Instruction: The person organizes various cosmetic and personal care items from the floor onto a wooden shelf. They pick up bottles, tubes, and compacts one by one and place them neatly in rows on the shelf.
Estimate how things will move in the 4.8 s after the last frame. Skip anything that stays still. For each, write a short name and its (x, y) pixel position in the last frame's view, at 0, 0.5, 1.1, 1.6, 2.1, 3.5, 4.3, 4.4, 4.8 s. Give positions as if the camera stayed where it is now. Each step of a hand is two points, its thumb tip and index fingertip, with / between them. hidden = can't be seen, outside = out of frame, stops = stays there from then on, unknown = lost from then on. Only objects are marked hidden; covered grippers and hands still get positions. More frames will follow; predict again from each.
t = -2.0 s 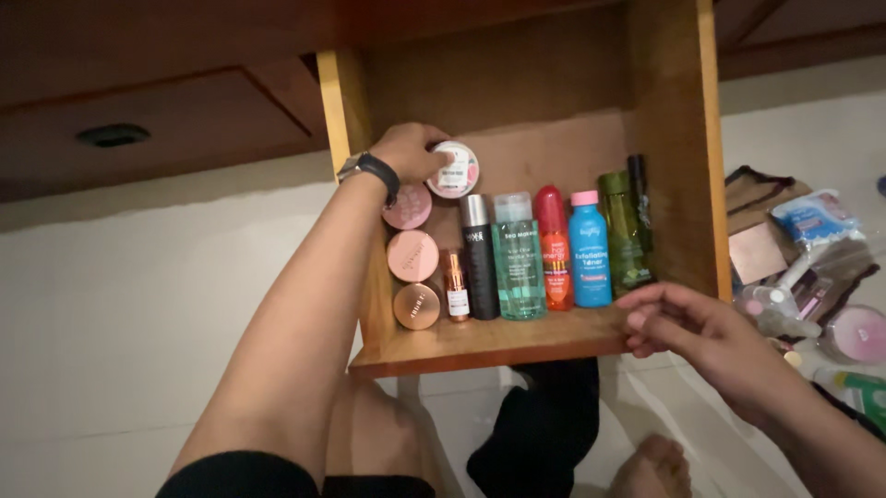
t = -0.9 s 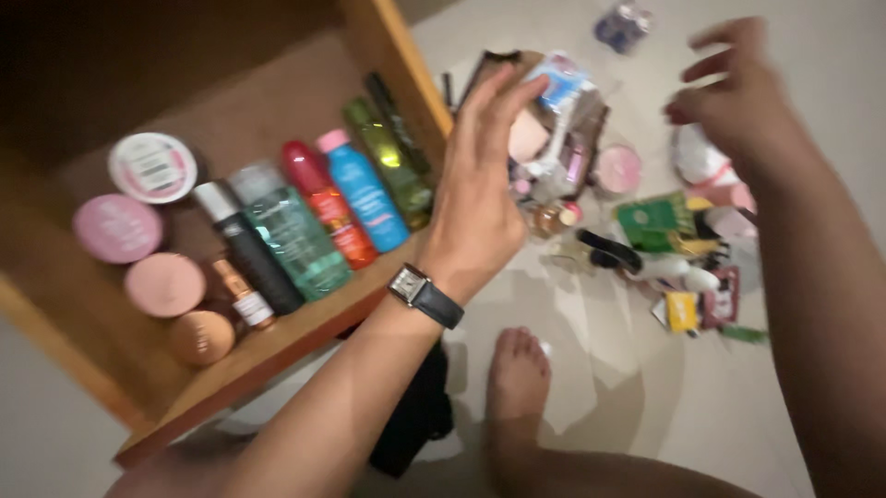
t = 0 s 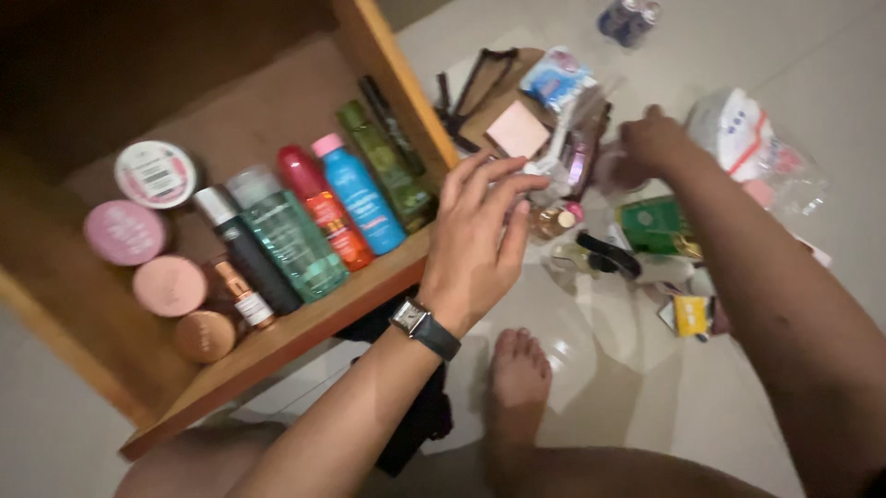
clear round pink compact: (623, 166) (403, 148) (212, 138) (243, 163) (228, 132) stops
small pale pink container: (720, 238) (720, 238) (720, 238) (720, 238) (720, 238) (725, 199) (633, 285) (589, 290) (575, 282)
left hand: (522, 207)/(541, 182) (356, 193)/(340, 138) (171, 136)/(153, 98) (205, 158)/(187, 145) (214, 140)/(178, 93) (596, 229)/(591, 188) (579, 244)/(578, 211) (582, 250)/(584, 217) (583, 278)/(591, 247)
right hand: (621, 185)/(629, 148) (425, 157)/(430, 139) (381, 219)/(372, 213) (393, 234)/(383, 230) (411, 254)/(407, 258) (698, 234)/(723, 165) (620, 295)/(640, 267) (582, 301)/(594, 278) (608, 287)/(610, 276)

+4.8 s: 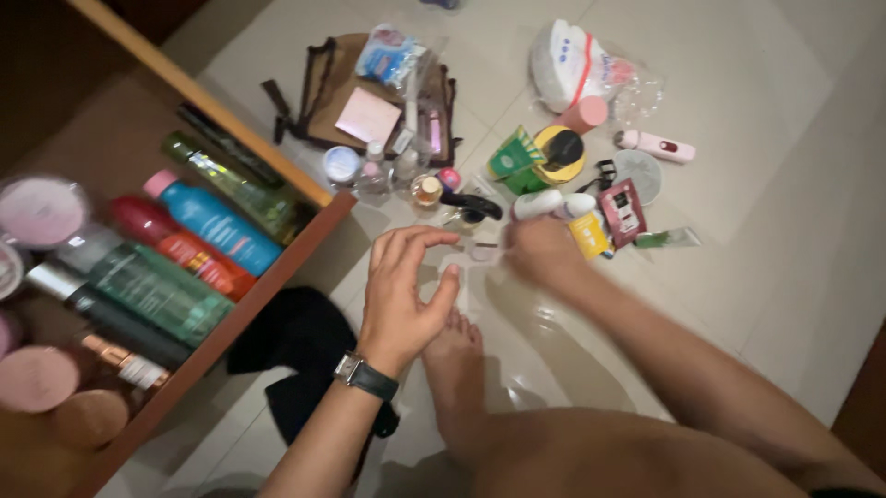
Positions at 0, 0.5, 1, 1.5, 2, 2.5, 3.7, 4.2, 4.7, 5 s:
pink bottle with peach cap: (583, 116) (579, 92) (296, 203) (211, 227) (182, 248) (171, 285) (55, 361) outside outside (5, 419)
round peach-lidded jar: (36, 379) (36, 379) (36, 379) (36, 379) (36, 379) (36, 379) hidden hidden outside outside
round bronze-lidded jar: (91, 418) (91, 418) (91, 418) (91, 418) (91, 418) (91, 418) (91, 418) (91, 418) (72, 455) (17, 441)
left hand: (453, 273)/(451, 241) (457, 296)/(458, 263) (328, 245)/(259, 189) (235, 267)/(147, 234) (189, 283)/(129, 230) (136, 338)/(55, 294) (15, 415)/outside outside outside outside
right hand: (517, 258)/(516, 246) (543, 111)/(576, 70) (246, 189)/(278, 162) (141, 222)/(204, 193) (142, 245)/(127, 194) (134, 278)/(127, 247) outside (141, 449)/(49, 469) (128, 428)/(102, 411) (36, 398)/outside

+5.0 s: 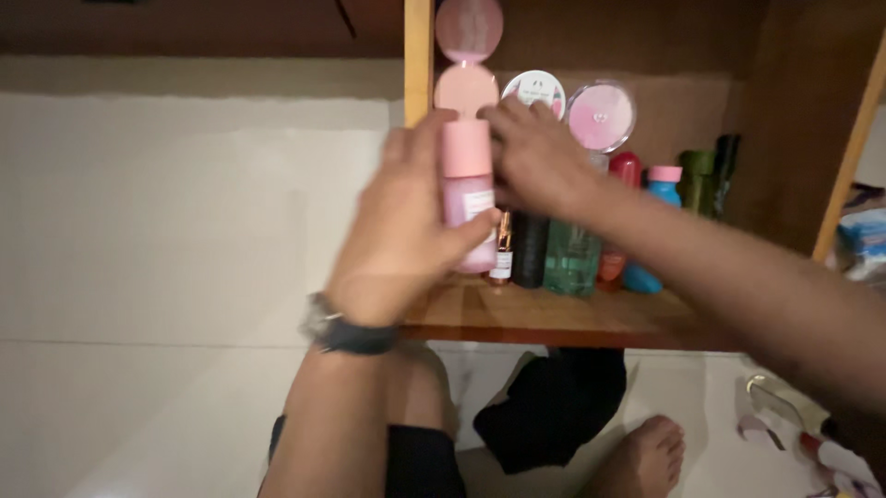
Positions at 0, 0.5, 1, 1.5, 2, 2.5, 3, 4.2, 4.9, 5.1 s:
pink bottle with peach cap: (471, 194) (486, 209) (473, 225) (489, 235) stops
pink jar with white lettering: (469, 26) (489, 18) stops
round peach-lidded jar: (467, 91) (487, 88) stops
round bronze-lidded jar: (462, 213) (471, 154) (515, 158) stops
Rexona deodorant with pink cap: hidden hidden hidden (847, 478) (847, 478) (847, 478) (841, 470) (645, 251) (606, 207) (513, 192)
white deodorant with red cap: hidden hidden hidden (824, 441) (824, 441) (824, 441) (824, 441) (869, 494) (831, 328) (694, 280)
left hand: (490, 215)/(450, 106) (483, 253)/(467, 184) (480, 256)/(447, 177) (697, 287)/(730, 230) outside outside outside (713, 304)/(699, 261) (675, 259)/(632, 195) (575, 215)/(531, 137)
right hand: (485, 198)/(469, 150) (488, 176)/(460, 123) (582, 166)/(561, 115) unknown

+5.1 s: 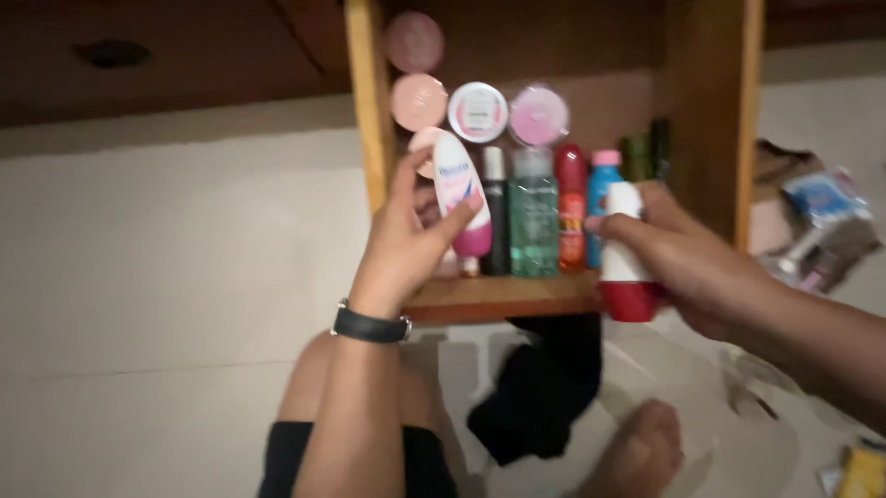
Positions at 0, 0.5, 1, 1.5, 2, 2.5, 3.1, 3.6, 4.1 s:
Rexona deodorant with pink cap: (461, 194) (480, 210) (580, 157) (564, 166) (602, 173) (774, 118) (734, 141) (714, 146) (693, 158)
white deodorant with red cap: (626, 252) (556, 241) (630, 198) (612, 204) (644, 214) (816, 170) (786, 196) (763, 198) (745, 208)
left hand: (481, 194)/(441, 136) (486, 203)/(447, 142) (447, 184)/(455, 165) (420, 195)/(426, 176) (445, 154)/(450, 127) (662, 162)/(659, 130) (679, 150)/(678, 120) (562, 227)/(542, 196) (596, 231)/(576, 211)
right hand: (600, 219)/(605, 208) (521, 231)/(508, 208) (583, 190)/(582, 167) (575, 181)/(571, 168) (631, 177)/(630, 171) (825, 114)/(805, 118) (802, 149)/(785, 152) (769, 156)/(755, 155) (737, 168)/(727, 170)

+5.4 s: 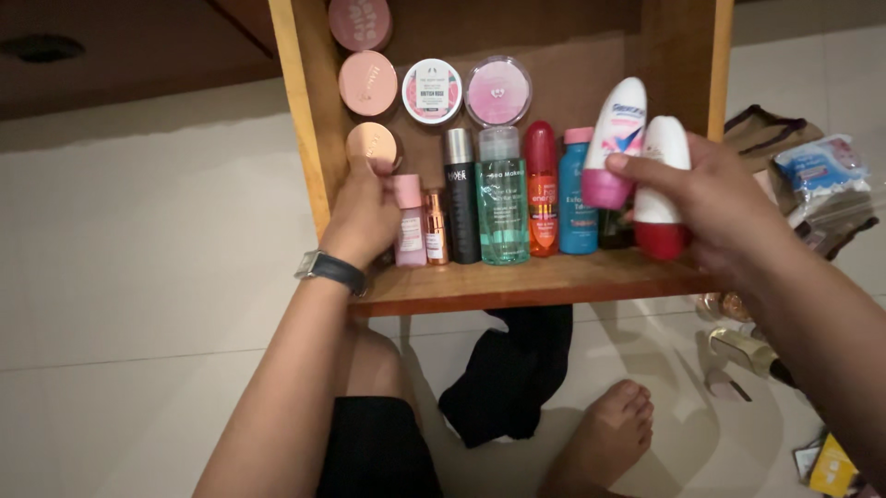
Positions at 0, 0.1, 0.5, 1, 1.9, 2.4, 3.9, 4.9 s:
Rexona deodorant with pink cap: (615, 142) (602, 154) (535, 179) (505, 185) (499, 183) (612, 63) (673, 57) (673, 57)
white deodorant with red cap: (662, 187) (651, 197) (582, 215) (551, 217) (548, 217) (709, 122) (607, 86) (635, 67)
slim black cosmetic tube: hidden hidden hidden (379, 193) (395, 202) stops
left hand: (389, 187)/(381, 165) (393, 209)/(380, 175) (379, 208)/(363, 180) (395, 231)/(369, 213) (498, 189)/(481, 174) (623, 56)/(597, 51) (603, 141)/(619, 33) (856, 218)/outside
right hand: (614, 165)/(619, 156) (602, 174)/(605, 161) (536, 203)/(539, 186) (505, 208)/(508, 193) (506, 206)/(507, 186) (733, 72)/(702, 54) (670, 57)/(680, 24) outside

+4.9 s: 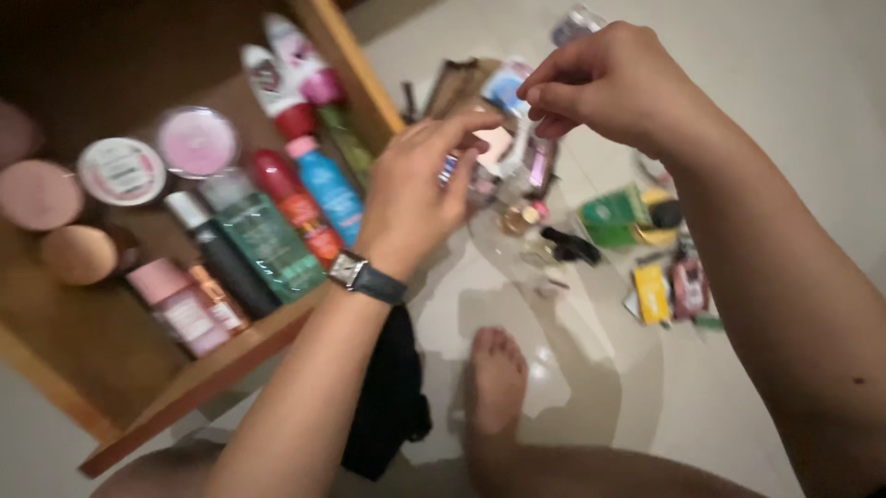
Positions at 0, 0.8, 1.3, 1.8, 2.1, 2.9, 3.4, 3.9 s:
green tube with white cap: (611, 214) (611, 214) (611, 214) (611, 185) (686, 104) (207, 85) (199, 69) (220, 96)
left hand: (471, 147)/(487, 113) (540, 166)/(529, 178) (548, 221)/(556, 202) (528, 193)/(538, 181) (539, 186)/(536, 142) (273, 132)/(241, 97) (227, 88)/(155, 34) (131, 159)/(121, 124)
right hand: (532, 94)/(526, 93) (629, 148)/(641, 151) (638, 183)/(644, 162) (629, 179)/(629, 160) (712, 108)/(717, 97) (233, 48)/(208, 14) (205, 22)/outside (219, 60)/(178, 26)

